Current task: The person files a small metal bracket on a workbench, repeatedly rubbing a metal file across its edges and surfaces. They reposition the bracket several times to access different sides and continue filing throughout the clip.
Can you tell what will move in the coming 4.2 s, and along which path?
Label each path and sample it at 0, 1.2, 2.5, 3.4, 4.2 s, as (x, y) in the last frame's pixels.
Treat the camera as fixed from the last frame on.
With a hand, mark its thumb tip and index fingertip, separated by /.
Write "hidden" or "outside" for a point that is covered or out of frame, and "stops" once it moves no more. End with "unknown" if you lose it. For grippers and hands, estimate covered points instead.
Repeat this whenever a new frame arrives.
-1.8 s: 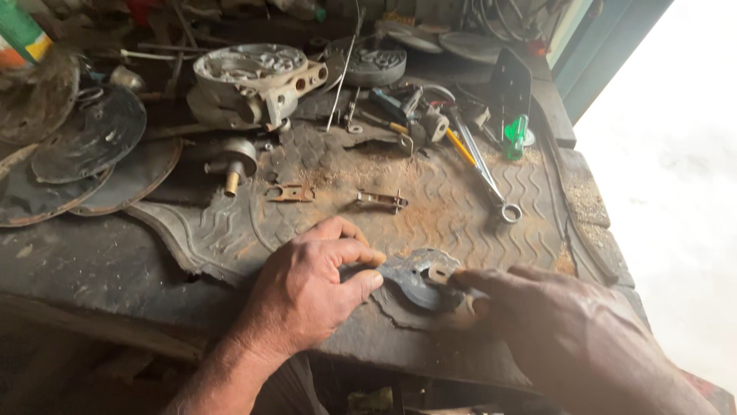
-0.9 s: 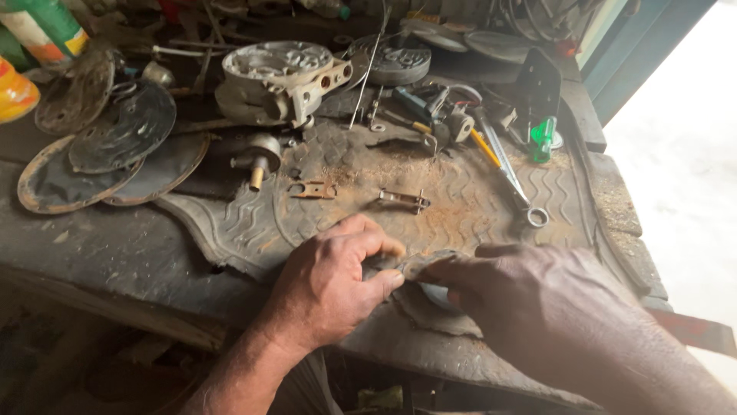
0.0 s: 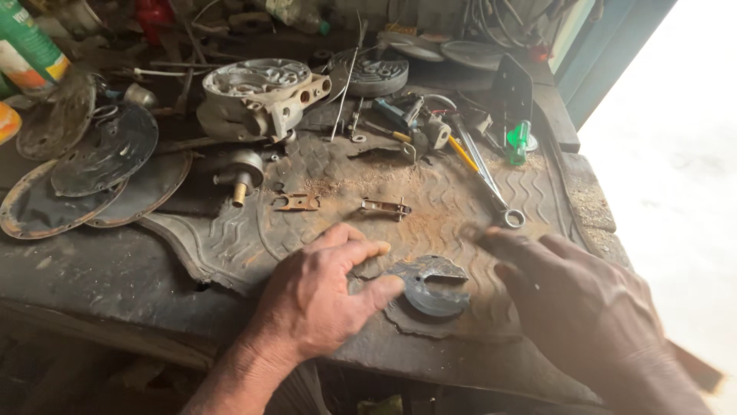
grey slotted metal bracket: (424, 286) (393, 240) (389, 233) (389, 244) (388, 239)
long flat metal file blade: (587, 302) (508, 292) (509, 274) stops
left hand: (400, 286)/(385, 245) (400, 250)/(385, 260) (395, 249)/(378, 261) (388, 257)/(381, 255) (382, 255)/(367, 264)
right hand: (503, 271)/(482, 237) (445, 258)/(429, 224) (437, 239)/(423, 213) (446, 242)/(442, 202) (446, 250)/(435, 208)

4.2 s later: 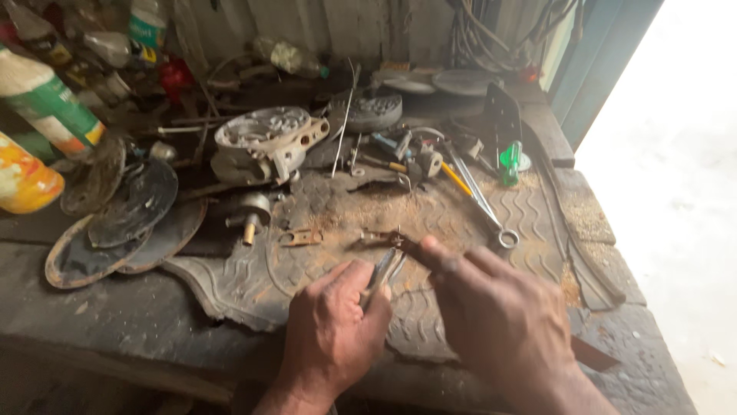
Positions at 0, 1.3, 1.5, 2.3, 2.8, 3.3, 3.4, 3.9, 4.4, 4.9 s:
grey slotted metal bracket: (383, 273) (391, 275) (393, 278) (399, 280) (399, 283) (432, 309) (432, 309) (432, 309) (432, 309) (426, 304)
long flat metal file blade: (501, 297) (499, 295) (503, 287) (521, 288) (555, 239) (675, 117) (639, 135) (592, 280) (600, 307) (558, 350)
left hand: (377, 289)/(363, 298) (391, 286)/(371, 289) (392, 291)/(383, 259) (391, 292)/(376, 243) (412, 312)/(368, 224) (446, 352)/(406, 223) (445, 356)/(411, 227) (411, 353)/(390, 242) (396, 361)/(394, 246) (383, 360)/(450, 236)
right hand: (437, 281)/(424, 241) (436, 279)/(427, 232) (435, 276)/(433, 229) (456, 260)/(461, 210) (599, 218)/(596, 210) (641, 210)/(622, 217) (615, 225)/(606, 227) (514, 304)/(501, 295) (501, 305)/(503, 288) (473, 343)/(482, 331)

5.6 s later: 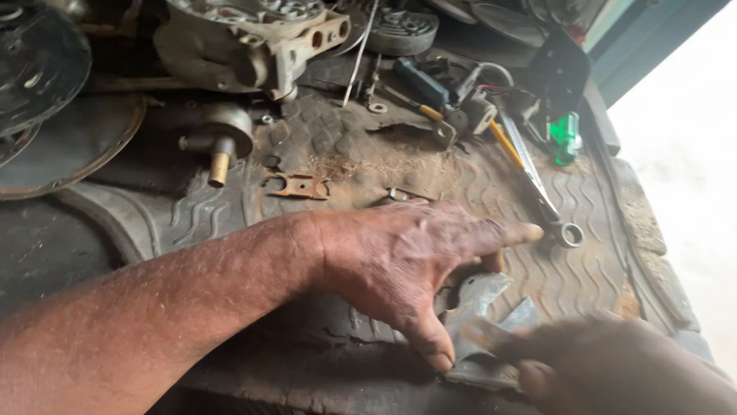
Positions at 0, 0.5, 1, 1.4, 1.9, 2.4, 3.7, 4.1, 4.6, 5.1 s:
grey slotted metal bracket: (484, 325) (483, 309) (491, 331) (483, 322) (489, 326) (489, 326) (490, 318) (489, 312) (485, 300) (488, 303)
long flat metal file blade: (610, 390) (596, 389) (624, 414) (635, 414) (611, 407) (579, 408) (558, 400) (564, 384) (566, 375) (583, 392)
left hand: (430, 367)/(528, 221) (437, 371)/(557, 240) (433, 376)/(546, 241) (434, 373)/(539, 242) (438, 385)/(542, 245) (437, 382)/(540, 241) (452, 375)/(534, 237) (452, 366)/(530, 238) (448, 359)/(533, 232) (455, 374)/(535, 227)
right hand: (505, 363)/(480, 340) (507, 369)/(514, 355) (520, 355)/(557, 373) (524, 349)/(550, 364) (529, 380)/(565, 388) (509, 395)/(515, 365) (501, 345)/(507, 335) (512, 350)/(528, 339) (519, 332)/(535, 325) (519, 327)/(528, 325)

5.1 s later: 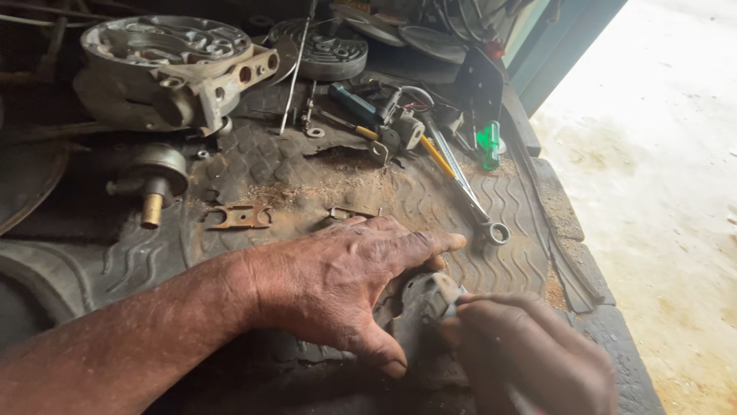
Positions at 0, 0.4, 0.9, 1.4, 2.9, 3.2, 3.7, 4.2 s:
long flat metal file blade: (507, 380) (474, 380) (473, 379) (479, 365) (496, 395) (486, 395) (492, 390) (482, 384)
right hand: (449, 330)/(457, 326) (425, 354)/(435, 351) (438, 336)/(433, 348) (444, 342)/(438, 340) (435, 365)/(448, 374) (432, 381)/(448, 381) (448, 367)/(461, 373) (433, 347)/(441, 348)

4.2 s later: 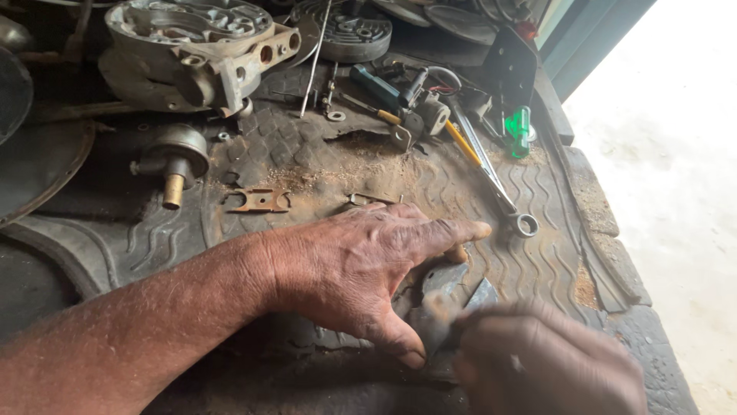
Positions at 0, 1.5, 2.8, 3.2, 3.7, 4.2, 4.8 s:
grey slotted metal bracket: (444, 305) (440, 303) (452, 306) (447, 298) (442, 297) (449, 298) (456, 294)
long flat metal file blade: (512, 375) (517, 359) (605, 352) (636, 280) (627, 332) (649, 324) (684, 313)
left hand: (407, 373)/(479, 222) (410, 368)/(480, 222) (423, 371)/(480, 230) (419, 363)/(479, 219) (416, 359)/(474, 220) (410, 354)/(471, 223) (422, 356)/(487, 210)
right hand: (460, 334)/(468, 336) (462, 323)/(461, 308) (498, 303)/(503, 284) (548, 273)/(541, 264) (519, 301)/(512, 295) (543, 281)/(554, 245) (554, 284)/(557, 258)

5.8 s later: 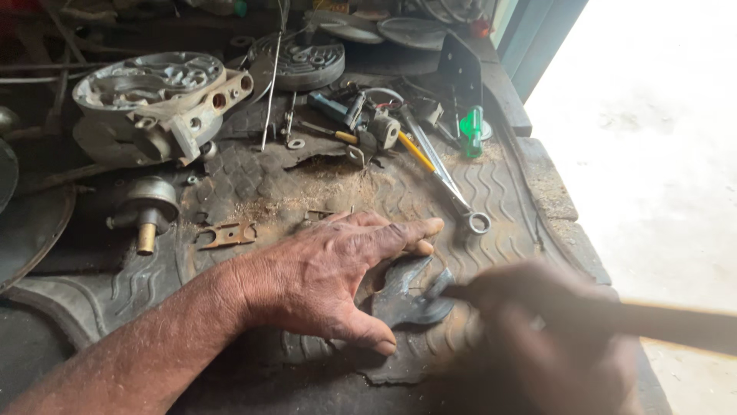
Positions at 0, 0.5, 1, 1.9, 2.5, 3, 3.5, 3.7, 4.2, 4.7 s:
grey slotted metal bracket: (409, 296) (413, 302) (415, 301) (405, 295) (396, 286) (397, 276) (391, 275) (398, 280) (405, 277) (396, 275)
long flat metal file blade: (610, 316) (611, 320) (597, 340) (605, 328) (593, 309) (593, 306) (583, 295) (576, 306) (592, 311) (589, 301)
left hand: (382, 355)/(432, 217) (390, 361)/(446, 216) (390, 362)/(445, 220) (391, 367)/(430, 237) (380, 344)/(419, 226) (391, 314)/(395, 223) (378, 309)/(384, 250) (384, 316)/(380, 257) stops
right hand: (491, 296)/(474, 284) (468, 300)/(460, 293) (463, 304)/(450, 292) (479, 310)/(462, 291) (471, 292)/(462, 276) (481, 288)/(471, 273) (478, 296)/(469, 282) (465, 303)/(460, 288) (478, 300)/(472, 286) (477, 296)/(468, 281)

